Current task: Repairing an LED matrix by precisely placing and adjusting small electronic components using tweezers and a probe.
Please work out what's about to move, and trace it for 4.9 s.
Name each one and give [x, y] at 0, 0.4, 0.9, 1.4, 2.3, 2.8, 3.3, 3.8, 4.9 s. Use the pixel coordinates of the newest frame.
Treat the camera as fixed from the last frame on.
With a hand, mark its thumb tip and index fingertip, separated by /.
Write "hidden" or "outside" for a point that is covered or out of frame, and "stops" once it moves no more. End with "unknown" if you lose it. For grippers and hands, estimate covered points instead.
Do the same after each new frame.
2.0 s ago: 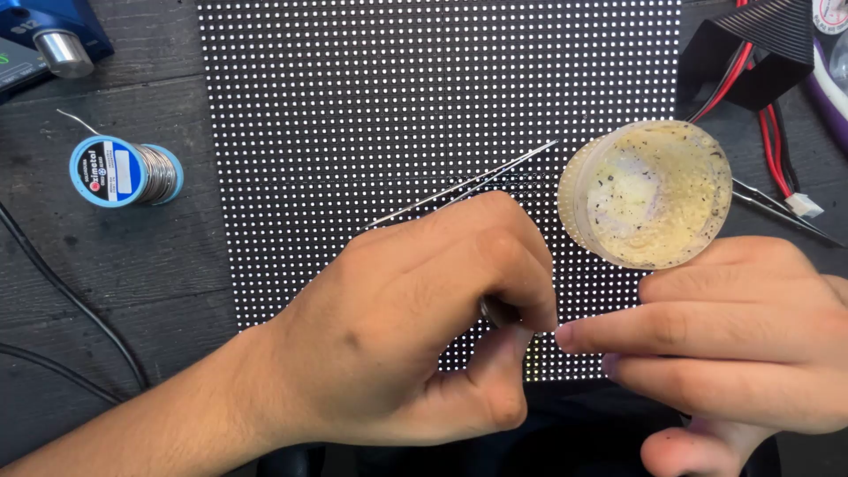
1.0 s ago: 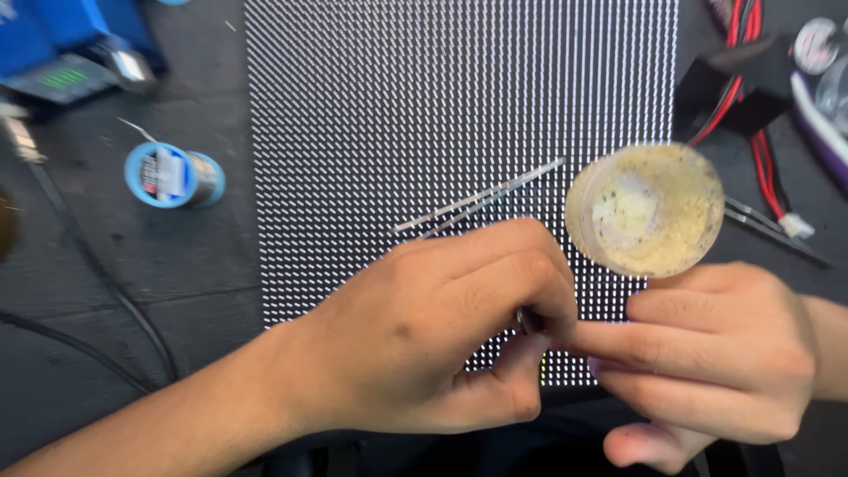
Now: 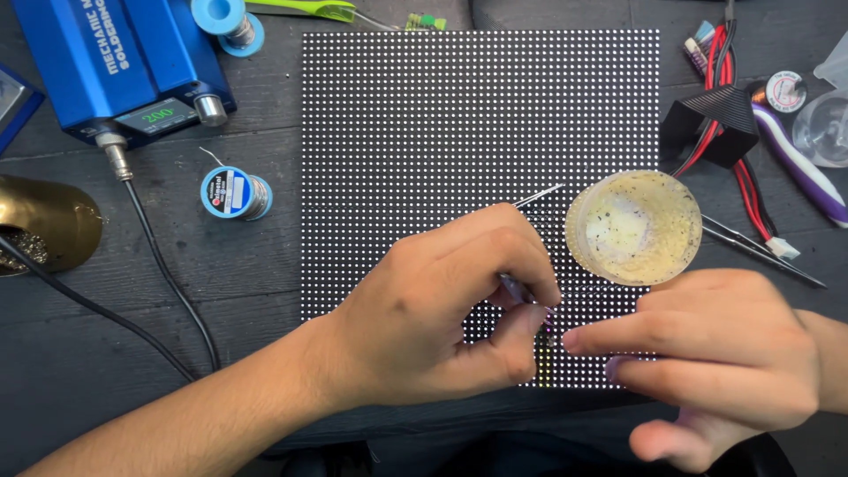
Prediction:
translucent plastic cup with yellowish flux: [633, 228] [633, 228] [633, 228] [631, 218] [620, 263] stops
black tweezers: [518, 290] [512, 282] [502, 275] [507, 283] [583, 393] [578, 384] [575, 381] [563, 366] [570, 338]
left hand: [540, 305]/[542, 301] [538, 297]/[549, 287] [533, 273]/[551, 266] [539, 276]/[553, 271] [599, 364]/[625, 347] [604, 352]/[618, 335] [605, 349]/[621, 329] [588, 335]/[614, 329] [597, 330]/[611, 327]
right hand: [649, 451]/[626, 369] [645, 330]/[699, 242] [603, 312]/[707, 178] [597, 275]/[672, 168] [648, 323]/[670, 230] [691, 338]/[651, 252] [686, 337]/[650, 252] [651, 325]/[653, 250] [628, 321]/[649, 241]

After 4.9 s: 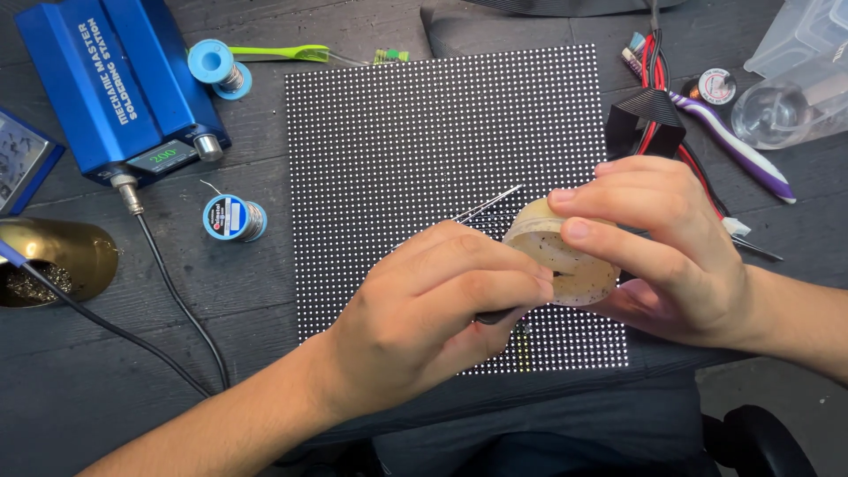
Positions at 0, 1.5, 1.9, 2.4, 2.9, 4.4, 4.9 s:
translucent plastic cup with yellowish flux: [560, 253] [558, 248] [560, 247] [567, 209] [565, 197] stops
black tweezers: [506, 310] [504, 309] [498, 306] [472, 271] [494, 299] [470, 279] [492, 292]
left hand: [528, 302]/[537, 298] [525, 299]/[538, 289] [527, 298]/[539, 288] [483, 283]/[497, 277] [493, 316]/[506, 309] [467, 291]/[482, 295] [485, 309]/[507, 301]
right hand: [571, 299]/[576, 227] [594, 308]/[588, 241] [588, 305]/[587, 238] [545, 260]/[583, 167] [608, 402]/[587, 342] [591, 413]/[588, 339] [590, 399]/[590, 336]

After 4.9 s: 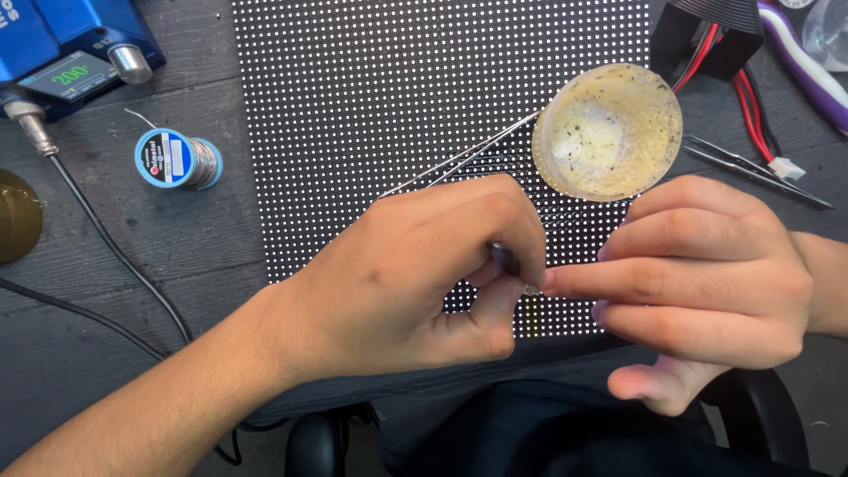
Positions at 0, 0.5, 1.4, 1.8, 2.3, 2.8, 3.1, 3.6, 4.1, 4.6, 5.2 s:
black tweezers: [507, 261] [507, 253] [461, 192] [460, 194] [460, 198] [459, 200] [461, 199] [462, 200] [463, 201] [489, 234] [488, 225]
left hand: [496, 281]/[529, 275] [502, 276]/[528, 268] [469, 219]/[482, 222] [470, 219]/[476, 222] [466, 225]/[480, 222] [465, 221]/[479, 225] [472, 221]/[480, 226] [472, 225]/[480, 229] [471, 224]/[480, 229] [492, 255]/[508, 256] [508, 246]/[513, 239]
right hand: [621, 388]/[621, 309] [608, 403]/[606, 321] [616, 395]/[604, 317] [603, 406]/[604, 321] [604, 401]/[606, 317] [603, 401]/[605, 320] [605, 397]/[601, 315] [599, 391]/[600, 314] [620, 381]/[609, 298] [638, 281]/[601, 270] [572, 329]/[596, 262]

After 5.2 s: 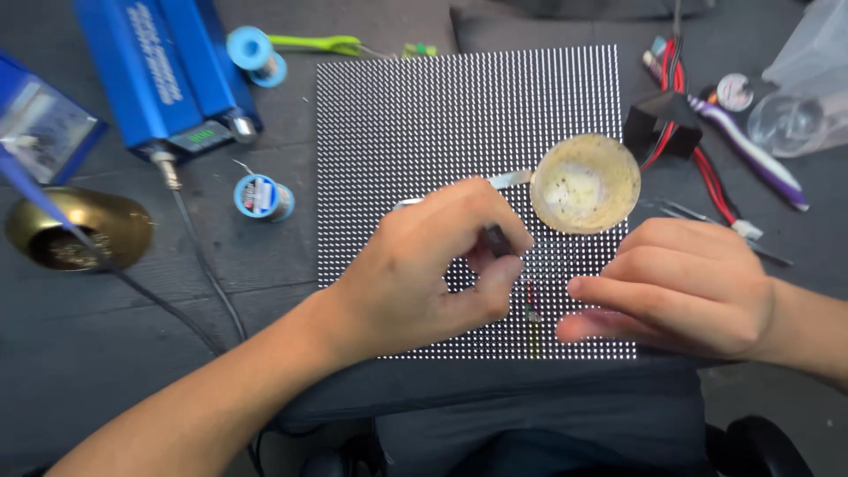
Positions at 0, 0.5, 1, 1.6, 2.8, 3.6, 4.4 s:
black tweezers: [500, 244] [507, 383] [692, 325] [711, 359] [681, 365] [663, 351] [644, 323]
yellow and blue soldering iron: [13, 172] [13, 172] outside outside outside [469, 400] [513, 419]
left hand: [513, 260]/[516, 252] [549, 377]/[538, 349] outside outside outside outside [518, 394]/[522, 410]
right hand: [563, 334]/[579, 281] [569, 303]/[564, 276] [594, 314]/[601, 290] [620, 345]/[600, 320] [617, 342]/[593, 330] [625, 343]/[586, 319] [593, 317]/[573, 311]

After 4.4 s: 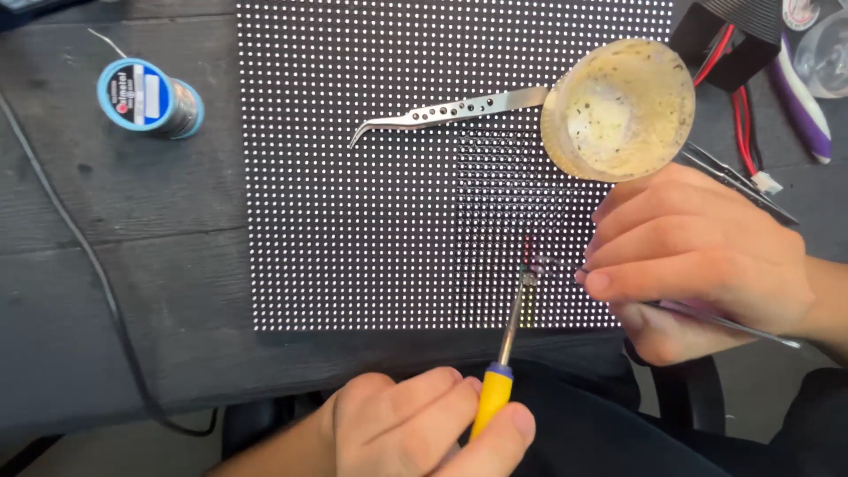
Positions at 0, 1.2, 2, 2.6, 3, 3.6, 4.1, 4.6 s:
black tweezers: [682, 309] [655, 307] stops
yellow and blue soldering iron: [493, 396] [501, 373] [496, 372] stops
left hand: [517, 391]/[524, 414] [503, 362]/[526, 376] [505, 361]/[517, 376] [502, 360]/[516, 377] [499, 360]/[516, 375] stops
right hand: [612, 295]/[590, 287] [593, 304]/[578, 290] [586, 298]/[573, 291] [587, 291]/[571, 290] stops

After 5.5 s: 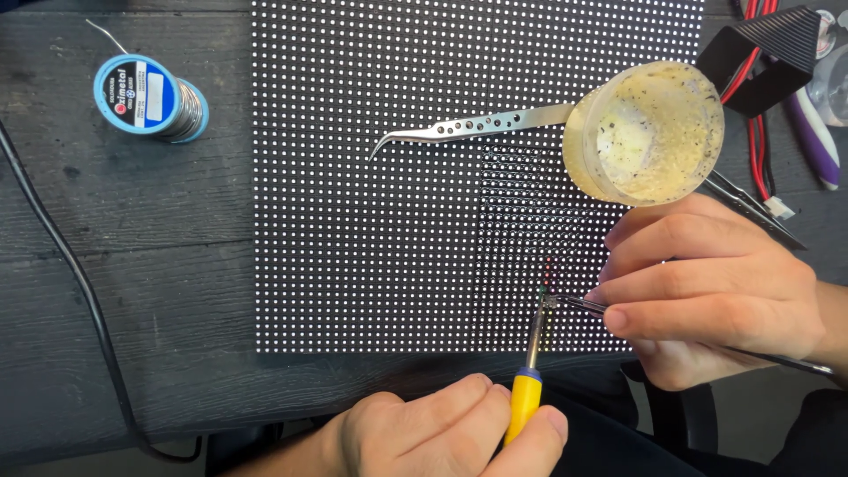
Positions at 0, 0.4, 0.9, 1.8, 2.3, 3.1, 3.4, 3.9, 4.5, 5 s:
black tweezers: [694, 337] [699, 336] [749, 337] [826, 327] [815, 325] [825, 327] [824, 327] [819, 325] [813, 334] [811, 334]
yellow and blue soldering iron: [525, 401] [527, 407] [569, 443] [635, 416] [643, 417] [639, 415] [628, 417] [637, 414] [640, 413] [630, 416]
left hand: [533, 391]/[548, 408] [533, 405]/[549, 412] [577, 455]/[603, 465] outside/[660, 429] outside/[660, 422] outside/[658, 427] [656, 430]/[646, 420] outside/[653, 421] outside/[652, 428] [660, 432]/[651, 421]
right hand: [628, 314]/[610, 318] [632, 326]/[612, 317] [658, 315]/[650, 314] [755, 296]/[737, 307] [742, 300]/[731, 305] [759, 310]/[737, 307] [753, 305]/[738, 304] [748, 314]/[733, 305] [731, 321]/[723, 318] [734, 323]/[720, 317]

